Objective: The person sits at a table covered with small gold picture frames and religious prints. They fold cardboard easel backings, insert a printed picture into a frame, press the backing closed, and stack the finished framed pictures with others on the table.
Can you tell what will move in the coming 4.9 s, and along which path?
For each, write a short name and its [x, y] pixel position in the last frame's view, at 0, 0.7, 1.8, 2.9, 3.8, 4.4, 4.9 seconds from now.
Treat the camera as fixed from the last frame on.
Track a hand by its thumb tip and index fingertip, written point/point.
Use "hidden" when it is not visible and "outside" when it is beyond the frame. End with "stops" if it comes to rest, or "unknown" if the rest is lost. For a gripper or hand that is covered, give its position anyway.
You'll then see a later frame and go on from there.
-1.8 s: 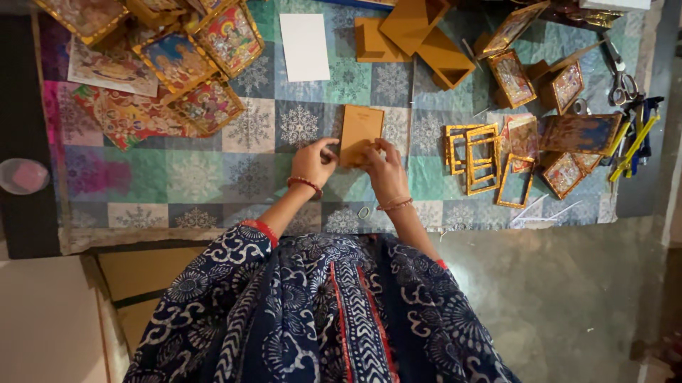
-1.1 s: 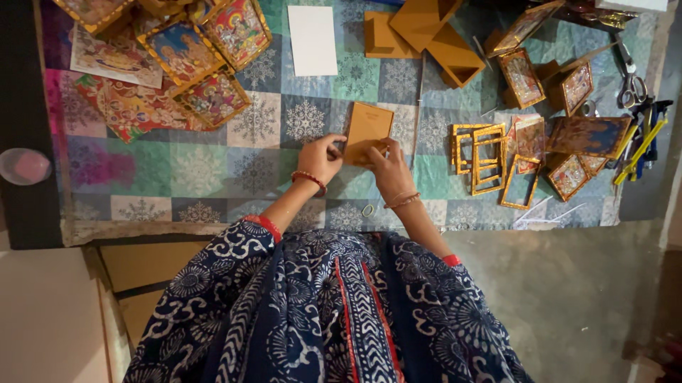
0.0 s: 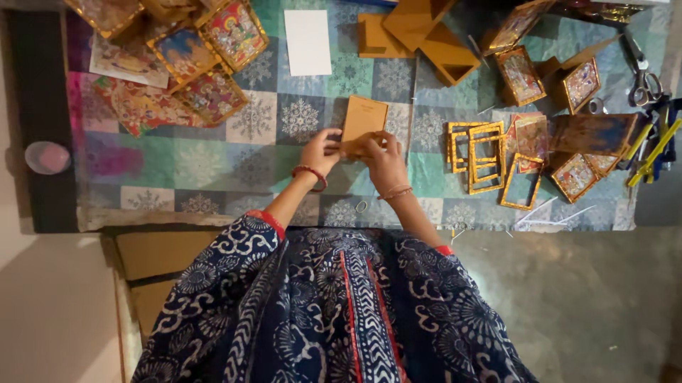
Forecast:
gold picture frame with brown easel backing: [364, 127] [350, 120] [349, 113] [347, 113] [348, 116] [358, 130] [345, 142]
left hand: [346, 150]/[343, 129] [329, 132]/[326, 124] [328, 130]/[330, 131] [332, 137]/[330, 133] [334, 143]/[336, 146] [333, 156]/[332, 157] [332, 121]/[323, 117]
right hand: [365, 157]/[364, 142] [347, 152]/[346, 136] [360, 144]/[359, 139] [358, 146]/[357, 140] [359, 145]/[357, 142] [378, 127]/[374, 123] [364, 137]/[362, 133]

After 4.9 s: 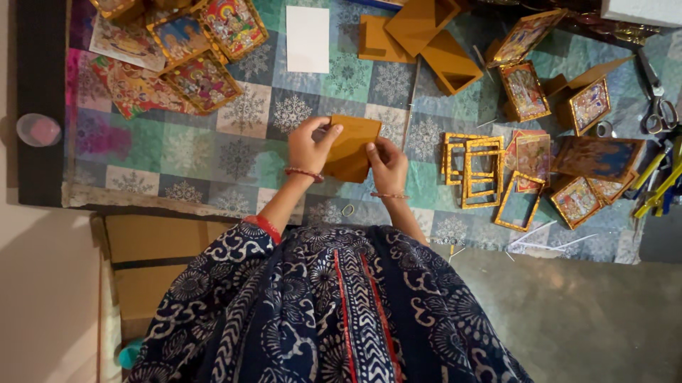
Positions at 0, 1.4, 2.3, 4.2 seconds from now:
gold picture frame with brown easel backing: [351, 148] [360, 120] [376, 112] hidden
left hand: [339, 127]/[331, 121] [339, 141]/[335, 132] [360, 147]/[358, 140] unknown
right hand: [370, 145]/[370, 141] [373, 143]/[375, 129] [374, 124]/[385, 111] [378, 185]/[384, 170]

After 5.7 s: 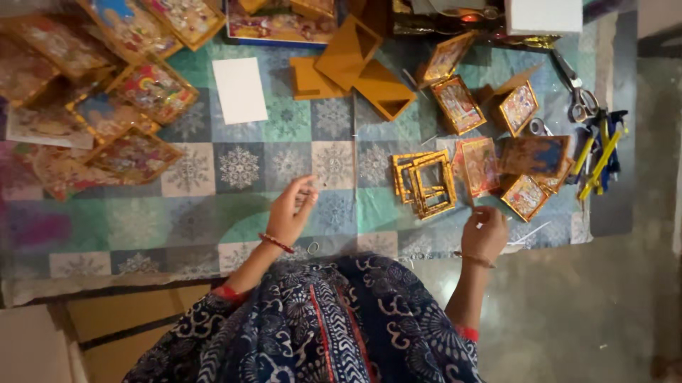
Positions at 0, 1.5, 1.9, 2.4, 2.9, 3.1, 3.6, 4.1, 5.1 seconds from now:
empty gold frame: hidden [330, 176] [315, 171] [301, 149] stops
empty gold frame: [432, 185] [335, 158] [354, 156] [432, 168] stops
clear frame pane: hidden hidden hidden hidden hidden hidden [463, 20] [312, 151] [312, 149]
left hand: [314, 195]/[312, 177] [295, 166]/[308, 161] [310, 188]/[303, 165] [297, 164]/[286, 149] [290, 171]/[284, 154] [292, 170]/[285, 154] [297, 182]/[285, 151] [301, 181]/[286, 147] [304, 180]/[289, 146]
right hand: [478, 214]/[479, 210] [356, 174]/[349, 171] [376, 166]/[378, 161] [466, 143]/[475, 143] outside outside [460, 6]/[461, 1] [337, 166]/[337, 158] [334, 163]/[336, 154]

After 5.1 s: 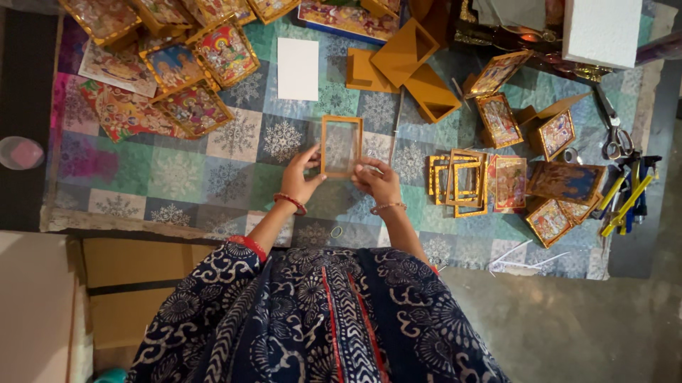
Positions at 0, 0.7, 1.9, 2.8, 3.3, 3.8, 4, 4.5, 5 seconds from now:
left hand: [326, 178]/[319, 142] [323, 172]/[317, 143] [325, 170]/[322, 156] [324, 172]/[320, 157] [331, 177]/[326, 159] [328, 175]/[324, 157] [326, 174]/[323, 157] [326, 175]/[320, 159] [324, 178]/[317, 167]
right hand: [359, 166]/[362, 158] [357, 165]/[362, 156] [359, 166]/[368, 160] [357, 165]/[367, 162] [356, 164]/[369, 163] [364, 167]/[364, 160] [359, 172]/[360, 162] [357, 173]/[359, 163] [355, 178]/[358, 171]

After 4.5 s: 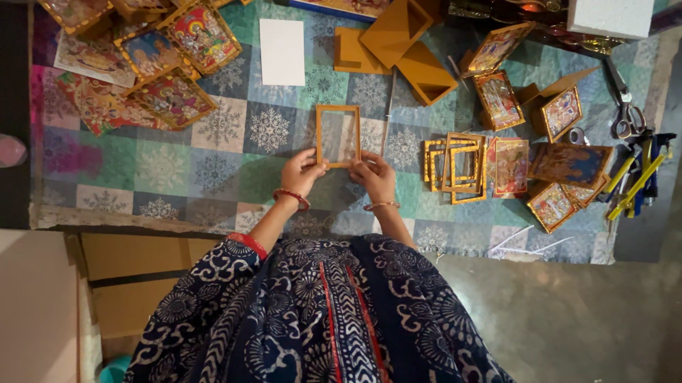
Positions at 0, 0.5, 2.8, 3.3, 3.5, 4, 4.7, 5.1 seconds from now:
empty gold frame: [464, 163] [464, 163] [464, 163] [464, 163] [469, 178] stops
small religious print with white back: [511, 166] [511, 166] [511, 166] [511, 166] [511, 166] [511, 166] [497, 170] [516, 168]
right hand: [356, 159]/[359, 149] [354, 164]/[357, 157] [480, 100]/[489, 93] [442, 206]/[452, 207] [425, 200]/[440, 199] [372, 150]/[391, 130] [473, 186]/[504, 178] [517, 180]/[519, 185]

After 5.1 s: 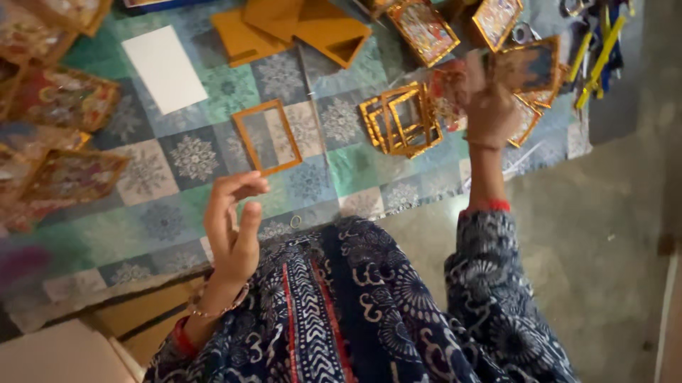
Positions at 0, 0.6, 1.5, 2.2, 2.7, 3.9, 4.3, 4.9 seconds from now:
empty gold frame: [267, 138] [267, 138] [267, 138] [275, 130] [281, 126] [282, 113] stops
small religious print with white back: [469, 77] [268, 133] [281, 129] [270, 132] [267, 132] [252, 128] stops
brown cardboard easel backing: [334, 33] [334, 33] [334, 33] [334, 33] [334, 33] [334, 33] [341, 36] [275, 135]
left hand: [257, 199]/[255, 173] [271, 140]/[268, 135] [290, 148]/[281, 141] [288, 149]/[275, 140] [287, 148]/[269, 126] [275, 142]/[256, 118] [280, 142]/[264, 121] [289, 123]/[270, 107]
right hand: [477, 85]/[481, 89] [316, 132]/[322, 114] [321, 130]/[326, 122] [318, 127]/[326, 122] [316, 126]/[324, 119] [355, 69]/[364, 36] [374, 47]/[376, 42] [308, 150]/[306, 123]

